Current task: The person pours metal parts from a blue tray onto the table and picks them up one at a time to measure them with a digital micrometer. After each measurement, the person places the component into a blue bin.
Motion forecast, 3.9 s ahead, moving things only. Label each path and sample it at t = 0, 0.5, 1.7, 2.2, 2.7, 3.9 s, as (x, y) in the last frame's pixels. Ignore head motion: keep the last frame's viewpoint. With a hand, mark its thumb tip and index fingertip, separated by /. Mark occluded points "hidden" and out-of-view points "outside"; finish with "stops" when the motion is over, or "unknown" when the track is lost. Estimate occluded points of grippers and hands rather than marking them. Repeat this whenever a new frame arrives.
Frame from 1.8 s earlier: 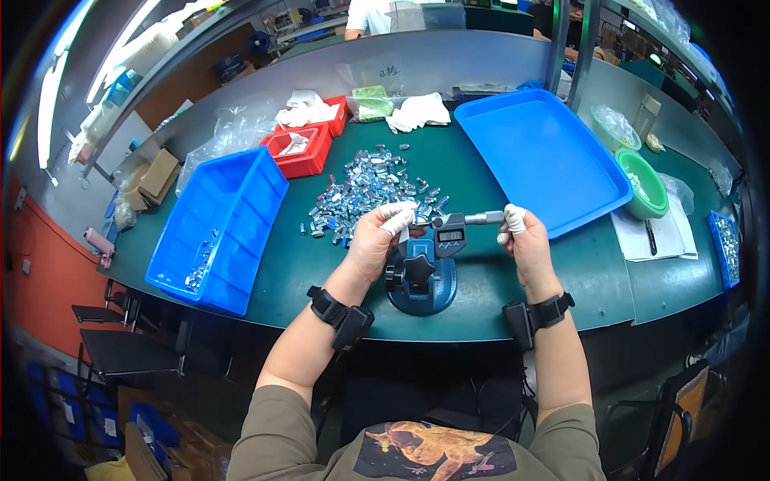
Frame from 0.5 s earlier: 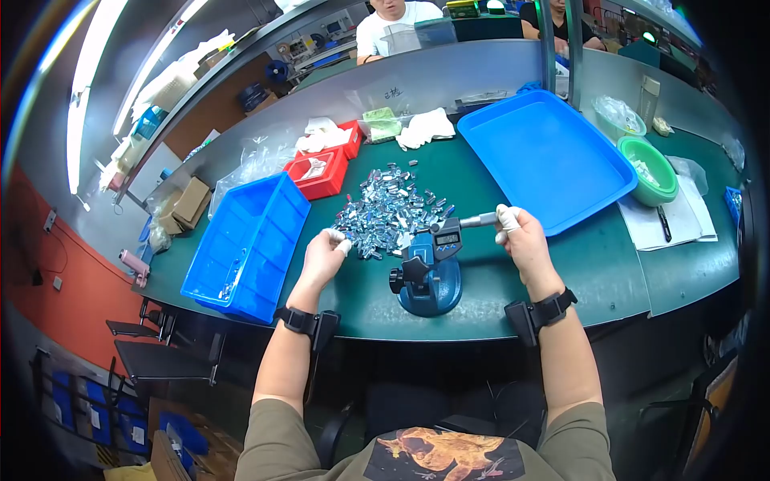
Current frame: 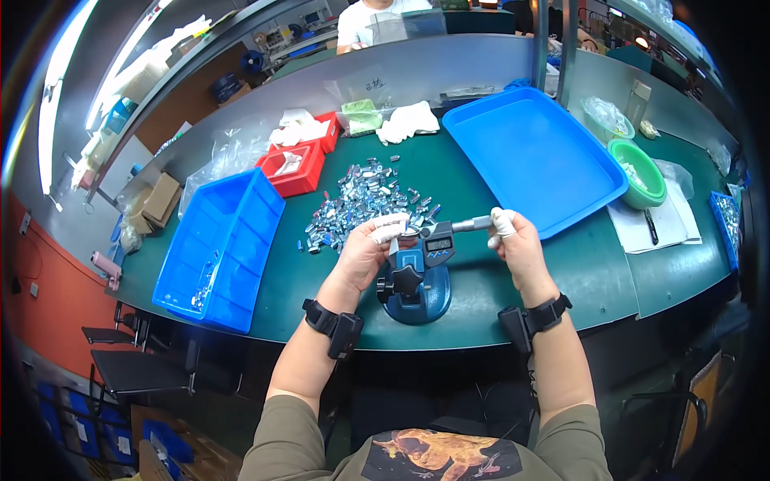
small shiny metal part: hidden hidden hidden (315, 243) (412, 224) (390, 225)
left hand: (397, 227)/(404, 216) (399, 229)/(408, 217) (206, 235)/(198, 225) (316, 252)/(310, 247) (397, 217)/(402, 208) (373, 222)/(379, 213)

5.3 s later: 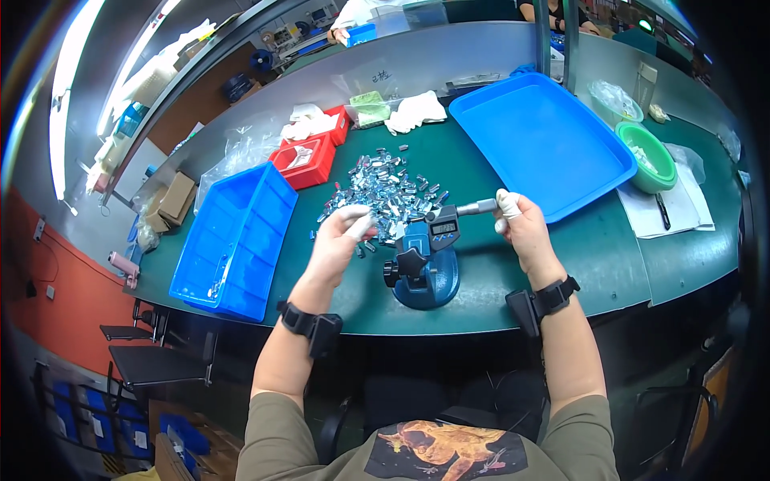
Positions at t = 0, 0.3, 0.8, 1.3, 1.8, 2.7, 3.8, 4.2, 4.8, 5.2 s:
small shiny metal part: (372, 218) (411, 213) (420, 216) (420, 217) (399, 212) hidden hidden hidden hidden hidden
small shiny metal part: hidden hidden hidden hidden hidden (343, 227) (422, 217) (422, 217) (415, 216) (219, 230)
left hand: (367, 218)/(371, 214) (403, 207)/(410, 200) (407, 207)/(419, 202) (407, 210)/(420, 203) (385, 207)/(393, 200) (341, 229)/(339, 219) (412, 213)/(424, 205) (411, 213)/(423, 205) (401, 211)/(410, 203) (218, 226)/(215, 218)
right hand: (501, 192)/(497, 210) (500, 193)/(496, 211) (509, 191)/(505, 212) (514, 190)/(509, 214) (505, 194)/(502, 210) (503, 194)/(501, 209) (515, 193)/(511, 212) (518, 191)/(513, 215) (504, 194)/(499, 210) (503, 189)/(498, 208)

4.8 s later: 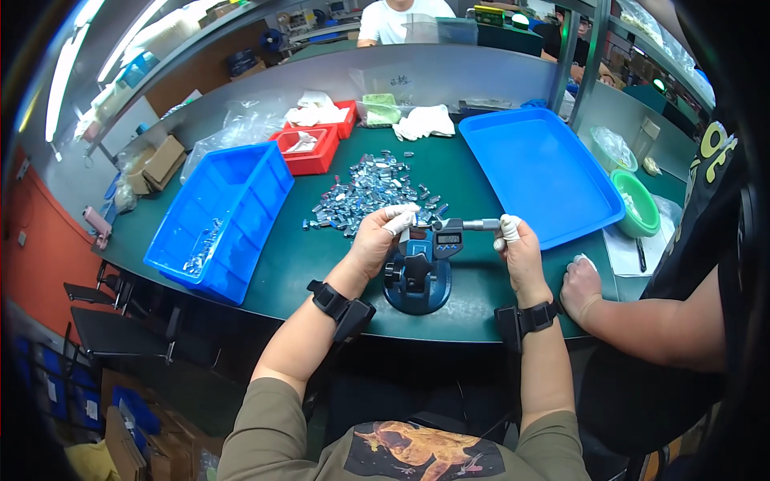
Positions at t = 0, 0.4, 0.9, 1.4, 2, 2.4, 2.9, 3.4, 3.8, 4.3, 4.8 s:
small shiny metal part: (419, 221) (213, 200) hidden hidden hidden hidden hidden hidden hidden hidden hidden
small shiny metal part: hidden hidden (332, 221) (405, 206) (417, 222) (416, 223) (326, 199) hidden hidden hidden hidden
small shiny metal part: hidden hidden hidden hidden hidden hidden hidden hidden (356, 219) (415, 221) (419, 222)
left hand: (406, 215)/(415, 208) (214, 196)/(212, 187) (330, 230)/(330, 222) (396, 208)/(401, 201) (412, 220)/(420, 213) (412, 222)/(420, 213) (314, 198)/(316, 184) (302, 239)/(299, 221) (354, 220)/(352, 211) (407, 218)/(413, 213) (411, 219)/(418, 214)

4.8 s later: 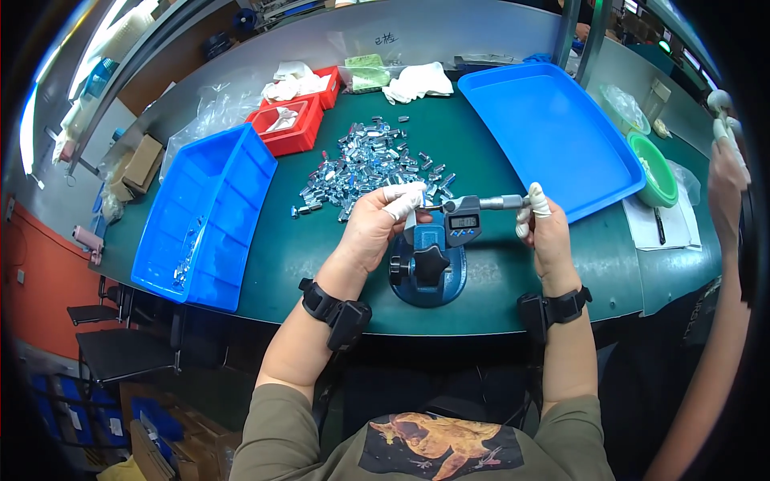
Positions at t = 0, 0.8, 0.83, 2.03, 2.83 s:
small shiny metal part: (425, 198) (233, 183) (211, 192) hidden hidden
small shiny metal part: hidden hidden hidden (389, 181) (426, 199)
left hand: (415, 196)/(422, 189) (231, 183)/(227, 171) (217, 189)/(212, 179) (385, 188)/(385, 174) (420, 196)/(428, 189)

